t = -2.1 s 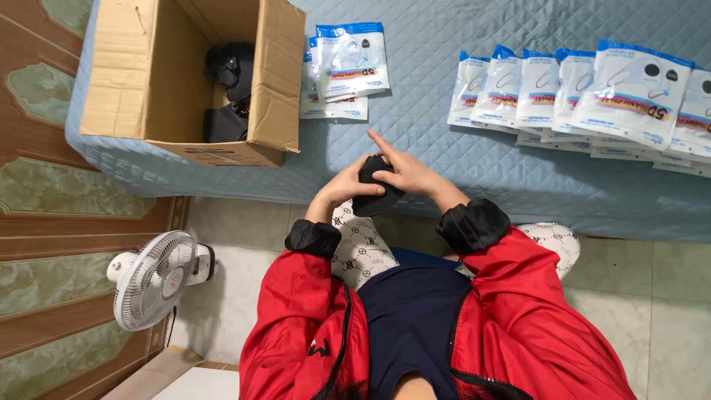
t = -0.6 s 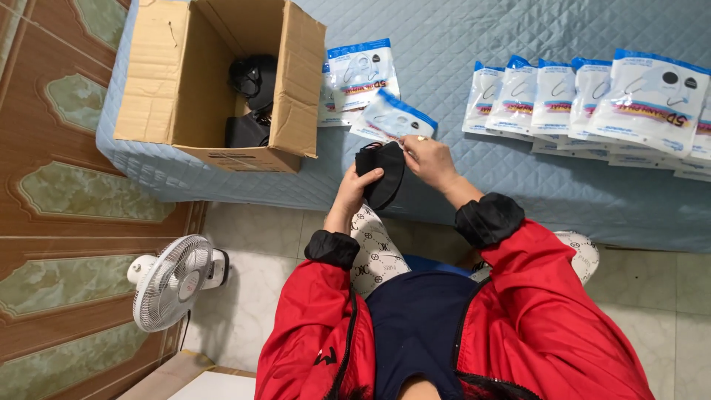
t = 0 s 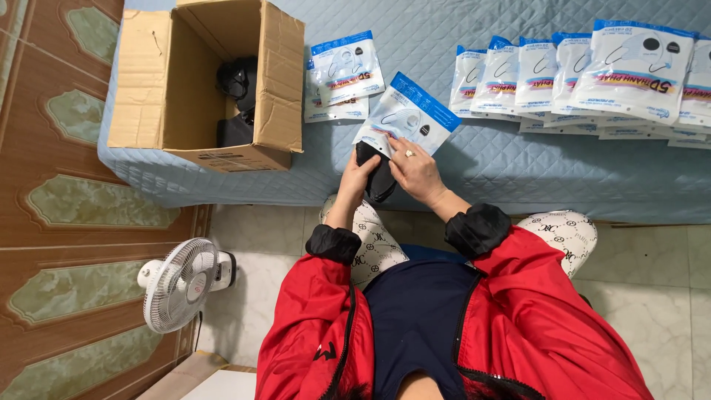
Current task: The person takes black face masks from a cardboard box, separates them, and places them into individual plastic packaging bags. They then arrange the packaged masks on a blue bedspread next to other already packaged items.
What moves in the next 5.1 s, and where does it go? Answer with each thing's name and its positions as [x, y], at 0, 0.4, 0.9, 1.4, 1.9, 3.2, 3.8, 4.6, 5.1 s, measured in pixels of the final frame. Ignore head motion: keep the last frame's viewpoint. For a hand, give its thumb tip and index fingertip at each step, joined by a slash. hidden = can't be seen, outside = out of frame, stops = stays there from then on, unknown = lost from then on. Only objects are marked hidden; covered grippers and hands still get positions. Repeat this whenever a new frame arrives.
white and blue plastic mask bag: [407, 119] [415, 144] [419, 149] [398, 152] [388, 151] [432, 77] stops
thick stack of black masks: [234, 131] [234, 131] [234, 131] [234, 131] [234, 131] [234, 131] [257, 146] [241, 138] [254, 113]
left hand: [380, 156]/[372, 142] [380, 162]/[376, 158] [384, 157]/[380, 158] [386, 163]/[382, 158] [397, 160]/[394, 151] [194, 90]/[202, 82] [250, 136]/[246, 131] [240, 137]/[237, 122] [249, 120]/[227, 122]
right hand: [386, 160]/[394, 161] [388, 169]/[393, 169] [388, 178]/[393, 178] [386, 182]/[391, 181] [405, 174]/[438, 147] [382, 133]/[386, 138] [375, 133]/[383, 137] [371, 130]/[379, 136] [365, 132]/[365, 138]

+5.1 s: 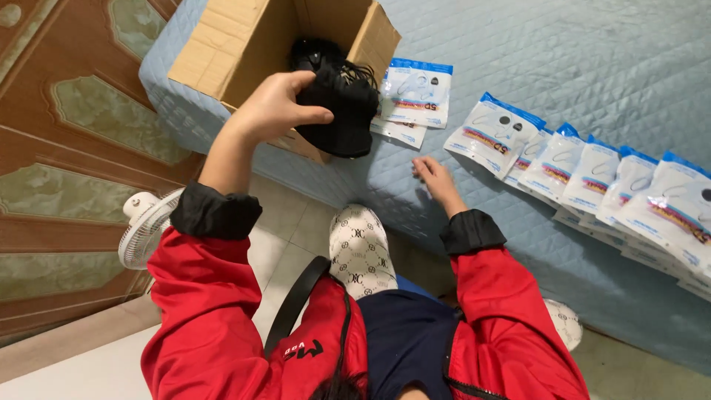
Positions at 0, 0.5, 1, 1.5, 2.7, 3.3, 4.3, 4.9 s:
thick stack of black masks: [339, 111] [450, 186] [453, 167] [489, 227] [506, 208] [498, 218] [490, 212] [489, 213]
left hand: [329, 115]/[308, 107] [444, 199]/[411, 151] [453, 191]/[447, 172] [483, 271]/[497, 239] [509, 215]/[482, 194] [477, 240]/[494, 228] [477, 211]/[476, 190] [417, 178]/[414, 173]
right hand: [416, 161]/[411, 166] [453, 194]/[442, 188] [477, 215]/[437, 220] [484, 223]/[474, 219] [523, 207]/[504, 198] [527, 205]/[495, 195] [506, 210]/[496, 198] [500, 215]/[497, 199]

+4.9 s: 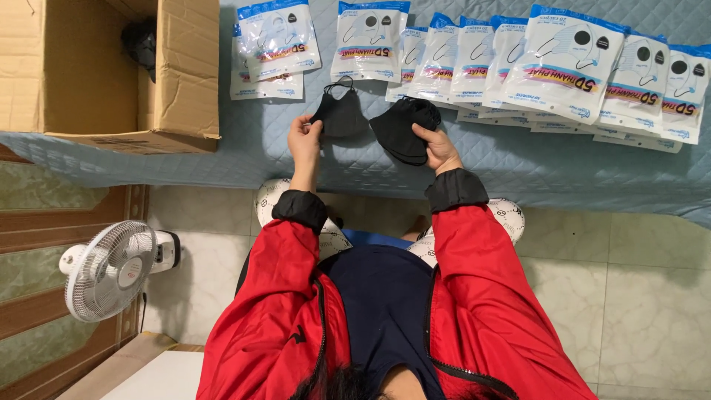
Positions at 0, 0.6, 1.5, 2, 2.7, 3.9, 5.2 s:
black face mask: [340, 114] [337, 121] [330, 128] [330, 128] hidden hidden hidden
black face mask: hidden hidden [396, 117] [341, 104] [342, 121] [332, 118] hidden
black face mask: hidden hidden hidden hidden hidden [397, 120] [342, 120]
left hand: [319, 122]/[314, 118] [320, 129]/[309, 118] [379, 129]/[378, 121] [317, 113]/[314, 109] [319, 129]/[307, 119] [377, 131]/[374, 126] [322, 120]/[321, 110]

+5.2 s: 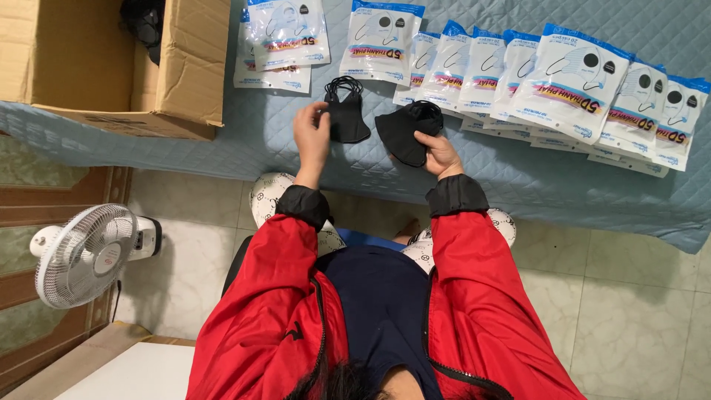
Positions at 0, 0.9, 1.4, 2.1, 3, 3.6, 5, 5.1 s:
black face mask: hidden [403, 120] [341, 109] [340, 112] [340, 112] hidden hidden hidden
black face mask: hidden hidden hidden hidden [401, 119] [337, 115] [331, 117] [331, 117]
left hand: [326, 115]/[325, 104] [378, 126]/[379, 121] [320, 115]/[315, 106] [356, 118]/[351, 103] [380, 121]/[380, 117] [319, 121]/[315, 112] [387, 133]/[385, 117] [387, 128]/[386, 123]

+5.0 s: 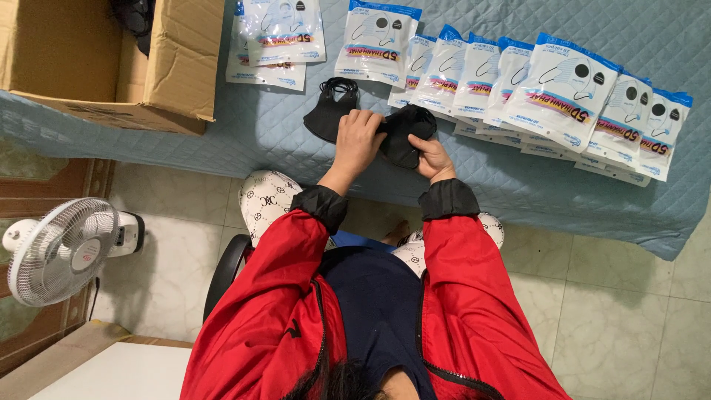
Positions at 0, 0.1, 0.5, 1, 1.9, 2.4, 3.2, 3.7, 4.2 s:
black face mask: [401, 120] [402, 117] [362, 87] [331, 116] [335, 120] [335, 120] hidden hidden hidden
black face mask: hidden hidden hidden hidden hidden [380, 107] [336, 114] [327, 111] [327, 111]
left hand: [383, 136]/[382, 120] [383, 131]/[382, 126] [334, 92]/[329, 84] [314, 119]/[309, 109] [378, 136]/[371, 111] [349, 105]/[346, 95] [313, 117]/[301, 102] [383, 136]/[371, 108] [379, 130]/[377, 129]

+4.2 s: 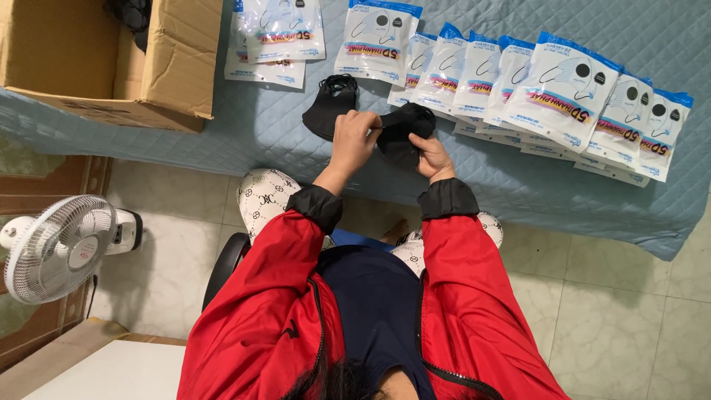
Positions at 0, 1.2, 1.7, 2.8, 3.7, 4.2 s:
black face mask: [400, 119] [337, 113] [328, 109] hidden hidden hidden
left hand: [379, 130]/[377, 128] [317, 110]/[310, 99] [381, 134]/[374, 112] [309, 114]/[306, 100] [383, 140]/[376, 110] [379, 127]/[377, 125]

